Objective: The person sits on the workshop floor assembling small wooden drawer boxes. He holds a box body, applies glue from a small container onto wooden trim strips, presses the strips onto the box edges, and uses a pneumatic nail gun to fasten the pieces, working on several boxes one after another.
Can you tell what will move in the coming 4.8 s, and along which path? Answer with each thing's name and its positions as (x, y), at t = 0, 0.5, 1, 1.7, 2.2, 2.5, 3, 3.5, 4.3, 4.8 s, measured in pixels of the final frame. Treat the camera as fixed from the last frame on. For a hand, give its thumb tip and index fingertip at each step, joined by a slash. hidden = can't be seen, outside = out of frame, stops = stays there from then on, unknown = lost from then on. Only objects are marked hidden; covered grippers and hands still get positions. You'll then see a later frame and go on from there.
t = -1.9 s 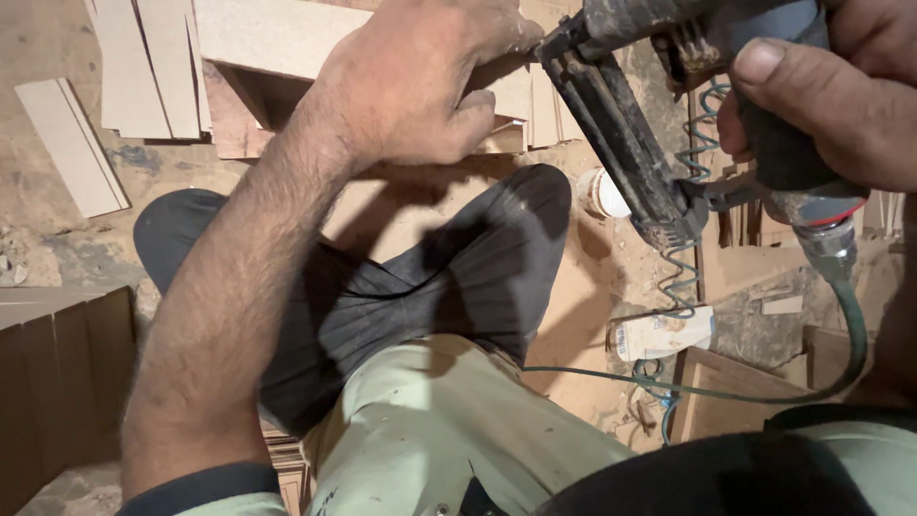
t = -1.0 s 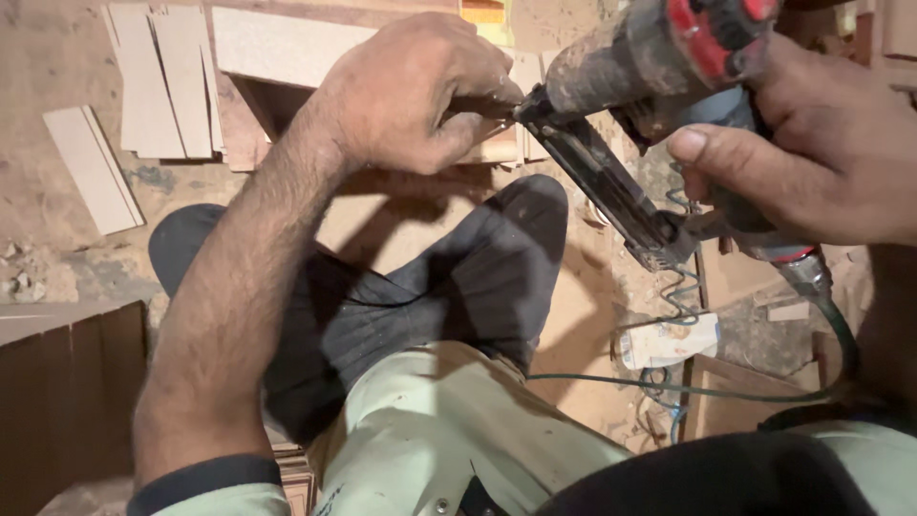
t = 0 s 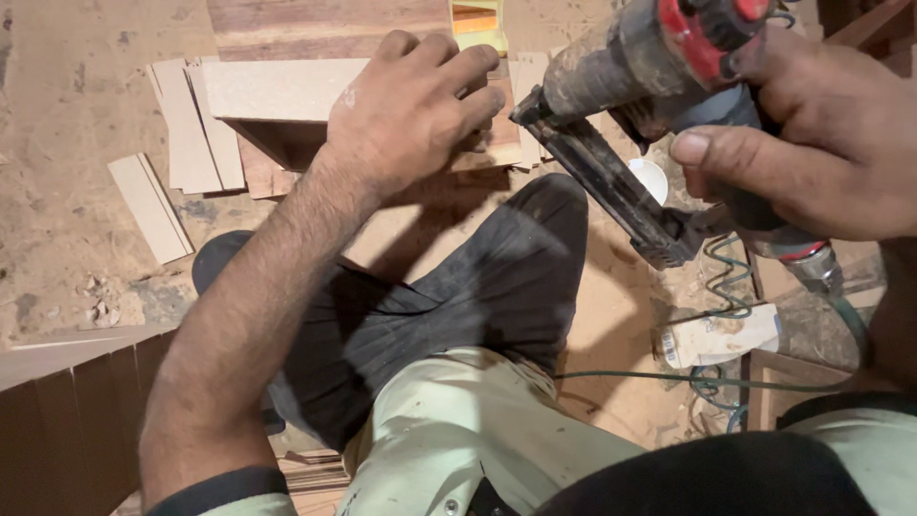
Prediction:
pneumatic nail gun: (673, 122) (669, 109) (665, 102) (693, 116) (598, 32) (625, 4) outside (644, 1) (638, 16) (643, 13)
small wooden drawer box: (344, 120) (348, 118) (350, 114) (367, 116) (391, 107) stops
left hand: (479, 116)/(484, 89) (476, 113)/(477, 63) (470, 92)/(480, 55) (345, 104)/outside (353, 78)/(293, 11) (356, 64)/(319, 9) (359, 61)/(322, 5) (370, 41)/outside (365, 41)/(354, 22) (365, 49)/outside
right hand: (689, 149)/(667, 109) (679, 134)/(666, 107) (687, 126)/(677, 104) (715, 130)/(697, 95) (627, 10)/outside outside outside outside outside outside

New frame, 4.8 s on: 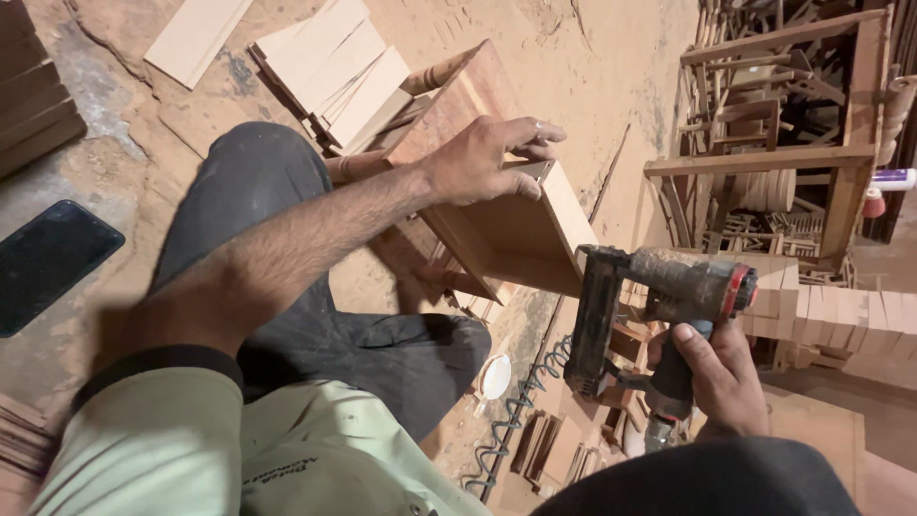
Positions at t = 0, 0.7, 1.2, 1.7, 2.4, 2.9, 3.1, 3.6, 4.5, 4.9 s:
pneumatic nail gun: (653, 321) (653, 321) (664, 297) (660, 230) (648, 241) (645, 238) (616, 272) (428, 409) (446, 411) (446, 411)
small wooden drawer box: (512, 229) (512, 229) (513, 231) (509, 230) (510, 229) (505, 228) (513, 218) (520, 225) (467, 204) (459, 194)
left hand: (539, 197)/(562, 134) (545, 210)/(559, 122) (559, 205)/(537, 119) (565, 206)/(539, 121) (552, 198)/(538, 117) (542, 177)/(538, 105) (567, 182)/(547, 92) (505, 190)/(505, 144) (390, 145)/(401, 122) (447, 81)/(444, 60)
right hand: (684, 326)/(674, 312) (685, 328)/(677, 312) (696, 308)/(687, 277) (703, 242)/(682, 220) (690, 259)/(674, 229) (662, 255)/(663, 229) (660, 302)/(677, 250) (440, 404)/(428, 399) (498, 261)/(494, 240) (484, 264)/(499, 233)

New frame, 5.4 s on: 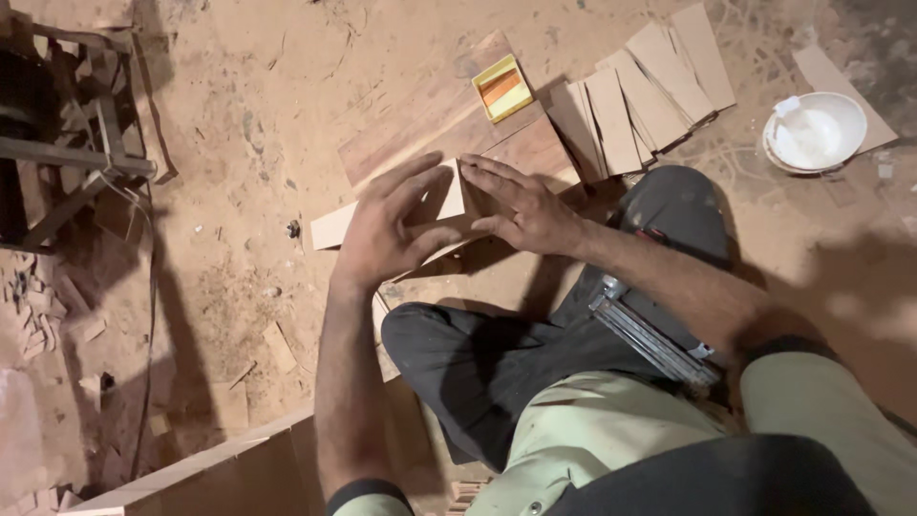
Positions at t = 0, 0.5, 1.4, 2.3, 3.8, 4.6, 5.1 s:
pneumatic nail gun: (648, 315) (648, 315) (648, 315) (656, 295) (503, 131) (487, 146) (447, 165)
left hand: (454, 235)/(436, 171) (457, 223)/(447, 171) (463, 224)/(450, 168) (474, 213)/(455, 169) (464, 201)/(468, 130) (462, 201)/(477, 143) (461, 205)/(476, 150)
right hand: (479, 228)/(462, 170) (484, 225)/(459, 174) (488, 218)/(462, 168) (670, 303)/(689, 256) (586, 96)/(608, 77) (579, 124)/(557, 75) (559, 145)/(515, 79)

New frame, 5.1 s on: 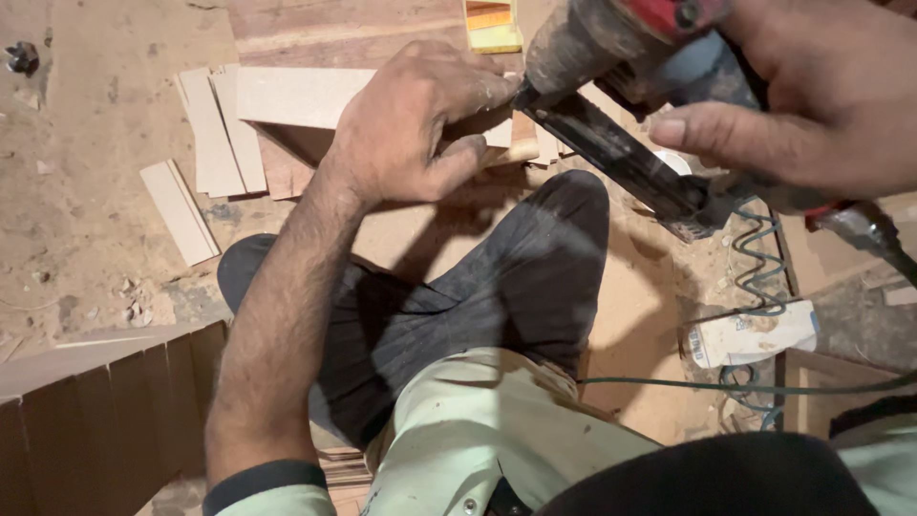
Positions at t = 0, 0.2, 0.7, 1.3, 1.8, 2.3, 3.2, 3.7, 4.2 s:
pneumatic nail gun: (673, 103) (675, 109) (663, 92) (652, 137) (578, 205) (550, 212) (539, 161) (531, 166) (528, 173)
small wooden drawer box: (370, 119) (371, 118) (383, 121) (288, 93) (293, 120) (305, 118) stops
left hand: (467, 145)/(507, 86) (464, 149)/(501, 101) (313, 84)/(250, 18) (440, 100)/(414, 23) (402, 129)/(408, 80) (399, 114)/(397, 89) (383, 123)/(369, 6) (383, 124)/(375, 6) (385, 121)/(379, 8)
right hand: (667, 130)/(641, 34) (674, 143)/(656, 63) (678, 134)/(670, 50) (698, 145)/(673, 126) (610, 209)/(582, 192) (567, 217)/(545, 210) (540, 168)/(513, 160) (532, 175)/(504, 171) (533, 181)/(503, 170)

